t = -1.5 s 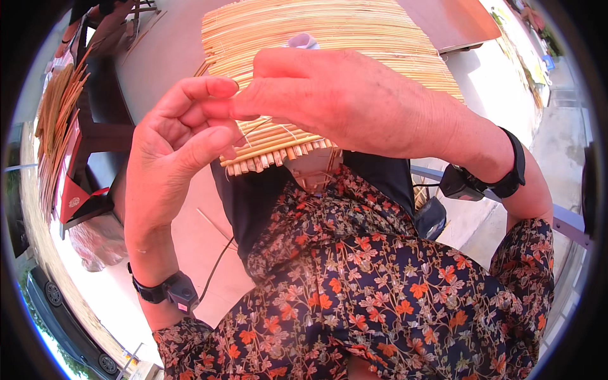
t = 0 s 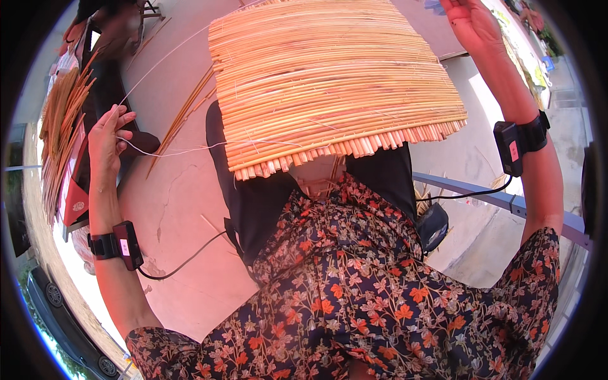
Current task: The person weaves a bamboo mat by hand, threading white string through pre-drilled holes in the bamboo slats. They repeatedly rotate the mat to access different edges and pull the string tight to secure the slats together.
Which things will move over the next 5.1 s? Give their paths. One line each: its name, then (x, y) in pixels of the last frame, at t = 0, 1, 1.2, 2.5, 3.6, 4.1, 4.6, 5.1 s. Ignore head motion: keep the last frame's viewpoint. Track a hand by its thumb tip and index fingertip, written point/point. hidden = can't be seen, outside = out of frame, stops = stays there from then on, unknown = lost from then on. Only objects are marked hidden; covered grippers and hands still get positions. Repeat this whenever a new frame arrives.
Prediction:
bamboo slat mat: (328, 84) (328, 84) (328, 84) (327, 91) hidden (318, 78) outside hidden
white string: (157, 154) (307, 85) (314, 85) (319, 86) (322, 86) (266, 107) hidden hidden
metal sewing needle: hidden (338, 132) (324, 129) hidden hidden hidden hidden hidden
left hand: (116, 106)/(124, 108) (238, 187)/(199, 158) (276, 183)/(277, 162) (272, 170)/(289, 159) unknown
right hand: outside (361, 126)/(357, 124) (345, 152)/(345, 149) (365, 153)/(341, 151) (371, 162)/(347, 156) (349, 151)/(339, 144) unknown

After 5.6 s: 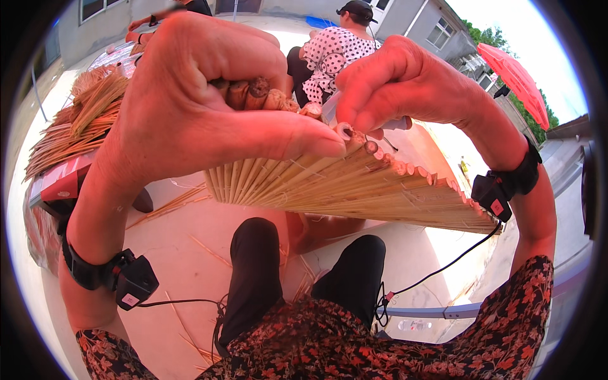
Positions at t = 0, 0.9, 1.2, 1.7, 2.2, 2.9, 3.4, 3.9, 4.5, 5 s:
bamboo slat mat: (328, 180) (374, 138) (377, 133) (383, 149) (357, 153) (316, 221) (318, 230) (322, 232) (358, 170) (357, 167)
white string: hidden hidden hidden hidden hidden (300, 208) (302, 226) (308, 227) hidden hidden
left hand: (288, 144)/(258, 113) (329, 112)/(297, 77) (336, 105)/(301, 70) (336, 144)/(324, 73) (327, 159)/(247, 52) (254, 218)/(233, 165) (271, 235)/(251, 194) (282, 231)/(254, 186) (337, 167)/(317, 84) (333, 158)/(310, 83)
right hand: (356, 122)/(341, 128) (390, 104)/(385, 107) (387, 99)/(384, 98) (392, 120)/(389, 114) (382, 131)/(379, 127) (353, 243)/(348, 238) (360, 255)/(356, 252) (349, 261)/(352, 258) (378, 166)/(381, 160) (372, 166)/(376, 160)

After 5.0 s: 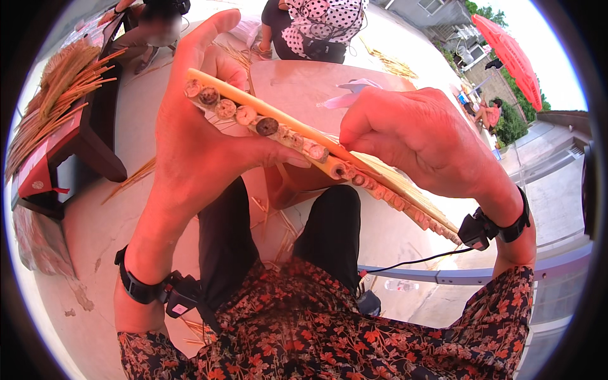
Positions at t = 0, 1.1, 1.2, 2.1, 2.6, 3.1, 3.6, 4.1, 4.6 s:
bamboo slat mat: (328, 152) (269, 178) (271, 178) (266, 181) (273, 182) (278, 179) (283, 187) (284, 181) (284, 181)
white string: hidden (232, 181) (235, 181) (242, 178) (243, 178) (246, 174) (260, 176) (253, 203) (252, 232)
left hand: (289, 137)/(248, 19) (246, 234)/(259, 243) (234, 229)/(250, 241) (230, 209)/(233, 223) (231, 208)/(236, 220) (235, 211)/(238, 220) (226, 213)/(230, 229) (220, 239)/(224, 244) (272, 265)/(274, 253)
right hand: (353, 151)/(360, 143) (250, 224)/(255, 220) (253, 226)/(259, 221) (266, 231)/(267, 222) (259, 226)/(264, 225) (264, 231)/(270, 231) (309, 187)/(310, 194) (305, 219)/(307, 227) (317, 203)/(309, 215)

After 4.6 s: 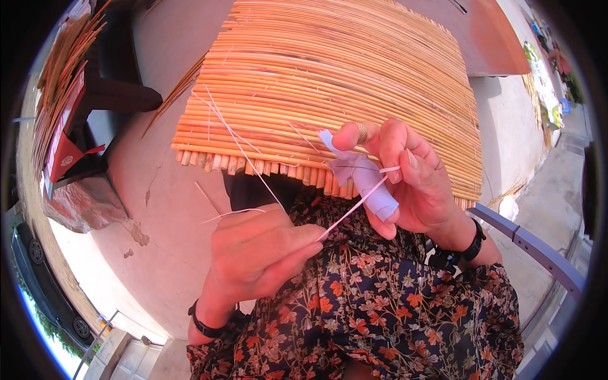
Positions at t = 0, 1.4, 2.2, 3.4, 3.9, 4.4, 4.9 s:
bamboo slat mat: (334, 87) (313, 94) hidden hidden hidden hidden hidden
white string: (275, 199) (260, 89) hidden hidden hidden hidden hidden
metal sewing needle: (359, 168) (307, 146) hidden hidden hidden hidden hidden
left hand: (316, 245)/(320, 230) (190, 166)/(148, 133) unknown
right hand: (417, 149)/(395, 170) (325, 163)/(335, 162) unknown

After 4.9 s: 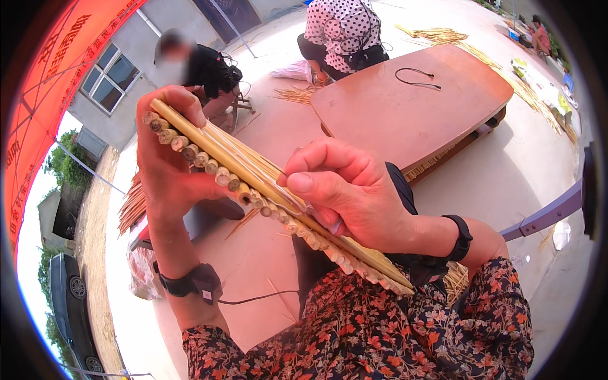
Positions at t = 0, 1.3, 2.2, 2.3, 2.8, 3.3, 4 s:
bamboo slat mat: (266, 190) (236, 161) (225, 155) (216, 162) (223, 168) (217, 179) (245, 165)
white string: (257, 169) (236, 141) (227, 141) (219, 150) (218, 166) (225, 173) (249, 186)
metal sewing needle: (275, 169) hidden (232, 167) (228, 174) (233, 178) (234, 181) hidden
left hand: (248, 189)/(185, 93) (185, 148)/(187, 134) (186, 146)/(188, 124) (198, 155)/(187, 125) (224, 179)/(190, 126) (215, 176)/(190, 131) (239, 157)/(223, 99)
right hand: (294, 179)/(283, 178) (253, 173)/(238, 168) (244, 165)/(236, 163) (241, 170)/(234, 167) (248, 172)/(236, 173) (241, 178)/(235, 178) (280, 161)/(271, 161)

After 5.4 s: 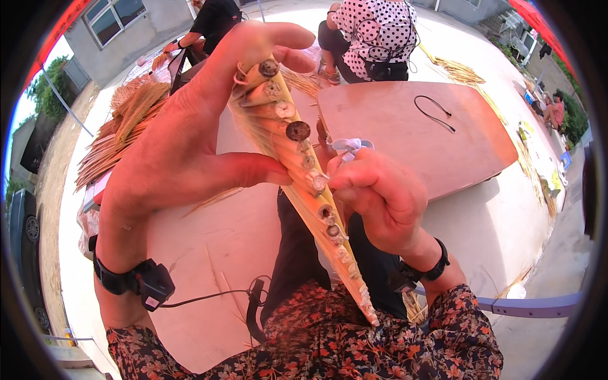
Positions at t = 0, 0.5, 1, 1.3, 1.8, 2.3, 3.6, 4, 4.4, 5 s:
bamboo slat mat: (301, 182) (301, 181) (305, 182) (312, 184) (323, 185) (318, 185) (249, 198) (247, 189) (234, 201) (199, 229)
white string: (325, 149) (316, 179) (307, 210) (301, 228) (309, 156) (305, 156) (259, 170) (270, 160) (259, 158) (214, 177)
metal sewing needle: hidden hidden hidden hidden (326, 182) (323, 179) (255, 229) (245, 218) (239, 217) (240, 221)
left hand: (269, 168)/(304, 38) (267, 160)/(306, 36) (264, 163)/(304, 34) (257, 154)/(305, 39) (281, 164)/(301, 43) (268, 165)/(292, 51) (157, 170)/(169, 135) (173, 162)/(177, 121) (155, 176)/(162, 117) (192, 210)/(173, 80)
right hand: (336, 190)/(332, 182) (337, 187)/(330, 176) (333, 189)/(328, 178) (336, 187)/(328, 179) (343, 177)/(338, 180) (337, 182)/(336, 173) (297, 230)/(280, 213) (286, 225)/(272, 204) (276, 212)/(265, 200) (271, 200)/(247, 205)

